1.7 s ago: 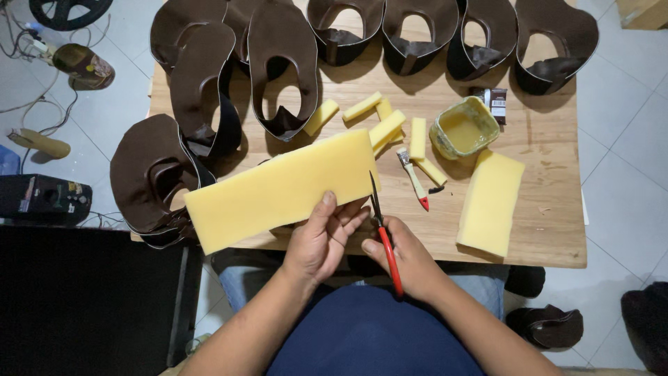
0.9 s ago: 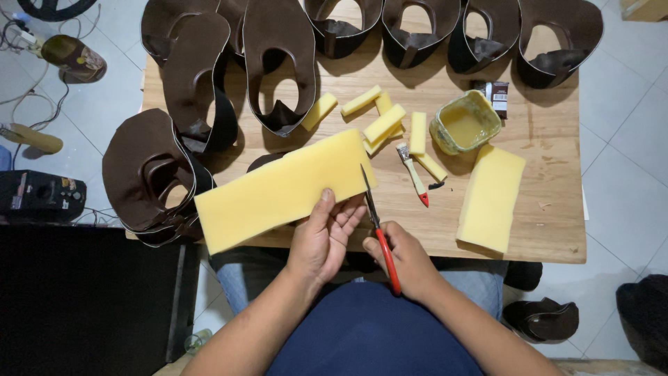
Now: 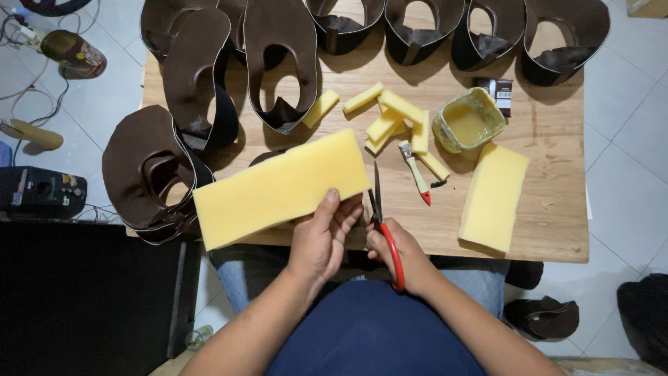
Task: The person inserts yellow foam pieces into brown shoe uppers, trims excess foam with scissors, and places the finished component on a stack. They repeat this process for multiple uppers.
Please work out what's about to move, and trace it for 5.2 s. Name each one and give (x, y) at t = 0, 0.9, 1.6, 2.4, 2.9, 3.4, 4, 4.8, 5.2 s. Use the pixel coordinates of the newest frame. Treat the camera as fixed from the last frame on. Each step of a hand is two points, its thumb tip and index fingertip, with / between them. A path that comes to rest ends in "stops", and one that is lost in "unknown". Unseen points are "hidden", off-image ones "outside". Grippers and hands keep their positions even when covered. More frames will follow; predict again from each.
large yellow foam sheet: (282, 189) (282, 190) (297, 197) (279, 195) (285, 194) (299, 202) (273, 190) (294, 186) (296, 195)
left hand: (332, 195)/(340, 185) (333, 193)/(341, 184) (349, 209)/(357, 207) (329, 196)/(339, 187) (333, 196)/(344, 192) (346, 210)/(358, 205) (325, 192)/(330, 185) (333, 197)/(341, 193) (330, 199)/(336, 191)
right hand: (369, 234)/(370, 236) (367, 241)/(379, 240) (373, 227)/(372, 232) (361, 249)/(370, 232) (364, 246)/(379, 249) (366, 233)/(370, 222) (364, 243)/(366, 235) (363, 243)/(380, 246) (364, 240)/(370, 229)

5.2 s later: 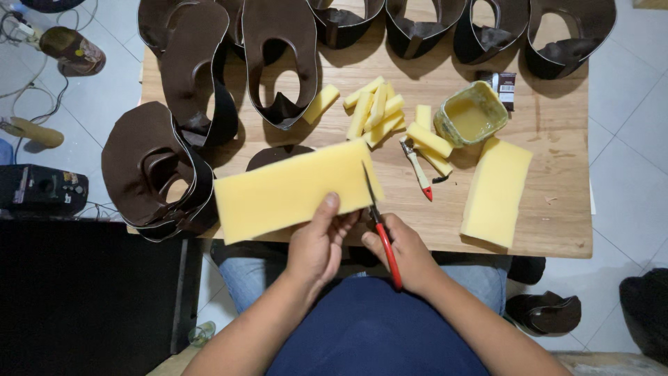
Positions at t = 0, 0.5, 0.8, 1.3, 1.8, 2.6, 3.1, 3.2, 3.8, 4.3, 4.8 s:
large yellow foam sheet: (296, 191) (304, 196) (280, 187) (290, 193) (293, 191) (274, 192) (324, 192) (349, 198) (537, 147) (525, 146) (525, 146)
red-handled scissors: (379, 221) (385, 216) (374, 226) (375, 225) (374, 227) (381, 217) (404, 201) (404, 202) (397, 195) stops
brown shoe upper: (279, 156) (279, 156) (279, 156) (279, 156) (279, 156) (279, 156) (279, 156) (279, 156) (279, 156) (279, 156) (299, 276)
left hand: (330, 196)/(337, 187) (341, 202)/(352, 194) (322, 186)/(330, 179) (332, 194)/(337, 187) (330, 192)/(337, 187) (319, 198)/(325, 191) (358, 235)/(361, 227) (369, 247)/(365, 219) unknown
right hand: (365, 236)/(372, 225) (373, 229)/(381, 239) (365, 243)/(370, 229) (363, 243)/(372, 229) (363, 243)/(374, 233) (375, 238)/(398, 232) (400, 221)/(419, 209) (412, 207)/(412, 195) (569, 174)/(567, 174) (382, 218)/(392, 193) (376, 215)/(366, 208)

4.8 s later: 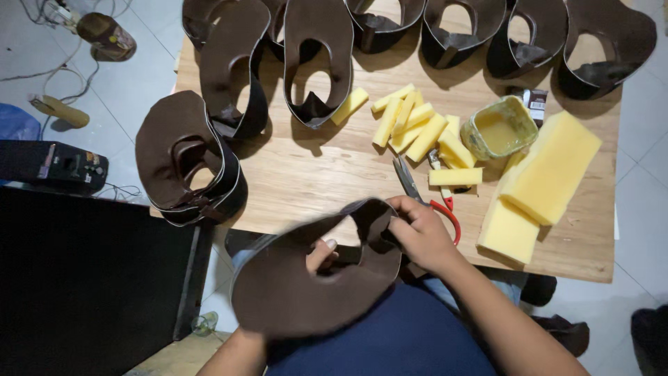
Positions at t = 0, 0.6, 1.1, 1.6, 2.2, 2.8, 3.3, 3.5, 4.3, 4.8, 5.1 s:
red-handled scissors: (417, 200) (417, 200) (420, 207) (429, 274) (417, 282) (415, 284) (416, 285) (414, 286) (424, 272) (410, 211) (411, 209)
brown shoe upper: (316, 274) (295, 267) (285, 266) (278, 243) (286, 228) (303, 246) (351, 255) (353, 254) (314, 240) (282, 265) (309, 270)
left hand: (329, 243)/(328, 253) (345, 237)/(353, 217) (338, 252)/(340, 210) (327, 237)/(334, 196) (335, 257)/(353, 210) (338, 253)/(347, 210) (330, 254)/(348, 213) (331, 254)/(348, 215) (333, 239)/(338, 197) (336, 230)/(333, 194) (356, 232)/(338, 189)
right hand: (391, 221)/(382, 213) (380, 236)/(376, 230) (421, 237)/(440, 209) (447, 300)/(435, 275) (441, 309)/(428, 292) (439, 318)/(427, 297) (437, 307)/(424, 293) (437, 301)/(423, 292) (439, 291)/(436, 276) (419, 226)/(425, 206) (382, 245)/(384, 219)

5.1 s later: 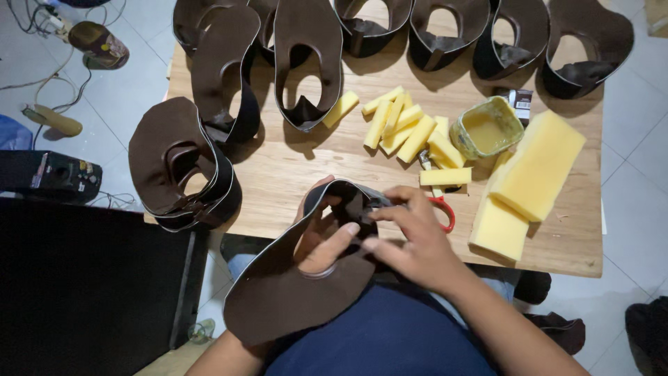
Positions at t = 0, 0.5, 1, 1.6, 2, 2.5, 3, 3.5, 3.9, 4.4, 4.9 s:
brown shoe upper: (303, 269) (297, 269) (308, 268) (288, 226) (295, 223) (303, 220) (304, 221) (312, 234) (305, 233) (308, 237) (310, 237)
small yellow foam strip: (416, 139) (416, 139) (416, 139) (416, 139) (423, 137) (357, 211) (367, 207) (361, 211) (354, 201) (354, 206) (349, 208)
left hand: (350, 233)/(332, 191) (354, 234)/(351, 218) (354, 232)/(347, 200) (336, 218)/(324, 186) (343, 218)/(337, 185) (350, 212)/(342, 179) (348, 208)/(342, 172) (358, 218)/(349, 204) (349, 215)/(341, 218) (351, 226)/(346, 205) (344, 212)/(344, 203)
right hand: (376, 244)/(378, 219) (365, 246)/(363, 220) (366, 234)/(372, 205) (387, 169)/(408, 145) (410, 146)/(424, 139) (362, 219)/(366, 205) (359, 213)/(381, 212) (359, 220)/(370, 215) (362, 206)/(374, 196) (355, 215)/(366, 201) (351, 216)/(361, 214)

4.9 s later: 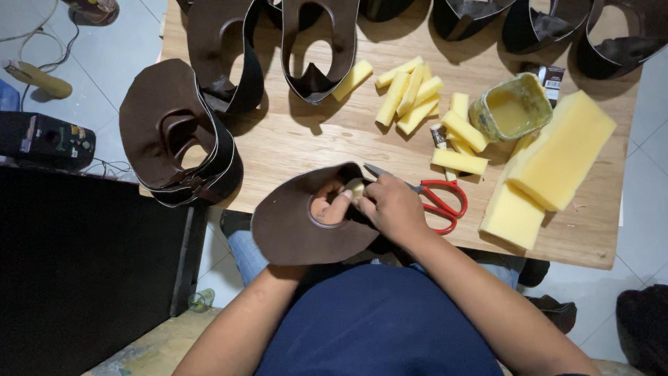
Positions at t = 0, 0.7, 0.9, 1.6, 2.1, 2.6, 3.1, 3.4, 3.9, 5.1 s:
brown shoe upper: (313, 217) (319, 228) (327, 229) (316, 228) (320, 226) (319, 229) (329, 239) (299, 237) (308, 233) (373, 262)
small yellow foam strip: (356, 190) hidden hidden (362, 186) (367, 192) (365, 195) (362, 194) (361, 194) (369, 200) hidden
left hand: (350, 194)/(351, 184) (367, 212)/(370, 192) (378, 217)/(375, 196) (356, 220)/(353, 200) (362, 218)/(358, 206) (360, 224)/(358, 209) (362, 216)/(364, 201) (343, 213)/(346, 208) (365, 211)/(361, 209) (350, 212)/(345, 205)
right hand: (357, 197)/(367, 196) (372, 185)/(374, 165) (376, 178)/(380, 163) (363, 199)/(373, 182) (363, 196)/(374, 194) (361, 199)/(369, 201) (365, 195)/(372, 195) (376, 193)/(381, 179) (383, 200)/(386, 177) (390, 203)/(383, 192)

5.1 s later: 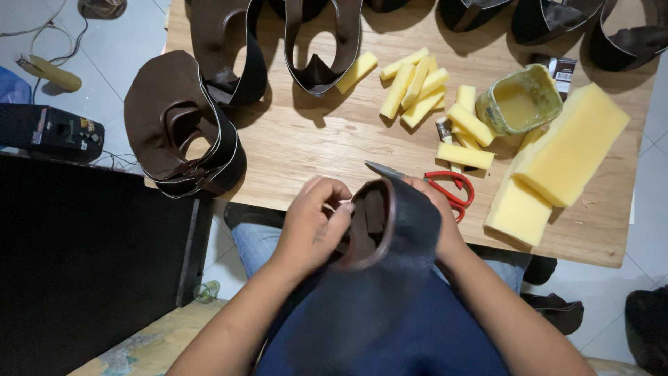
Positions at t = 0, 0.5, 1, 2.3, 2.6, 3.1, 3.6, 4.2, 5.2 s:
brown shoe upper: (376, 256) (318, 234) (319, 238) (301, 229) (342, 238) (373, 259) (302, 239) (309, 251) (324, 242)
small yellow foam strip: hidden (376, 194) (375, 192) (418, 146) (395, 156) (395, 156) (394, 167) (352, 198) (355, 198)
left hand: (353, 205)/(348, 198) (368, 232)/(373, 206) (373, 213)/(373, 202) (343, 203)/(341, 200) (352, 210)/(359, 202) (366, 212)/(363, 208) (340, 201)/(342, 200) (356, 233)/(362, 209) (351, 209)/(349, 200)
right hand: (394, 197)/(387, 186) (382, 194)/(388, 180) (386, 194)/(400, 182) (425, 165)/(443, 156) (376, 196)/(380, 173) (382, 190)/(389, 178) (390, 167)/(412, 163) (353, 188)/(349, 190) (357, 196)/(362, 186)

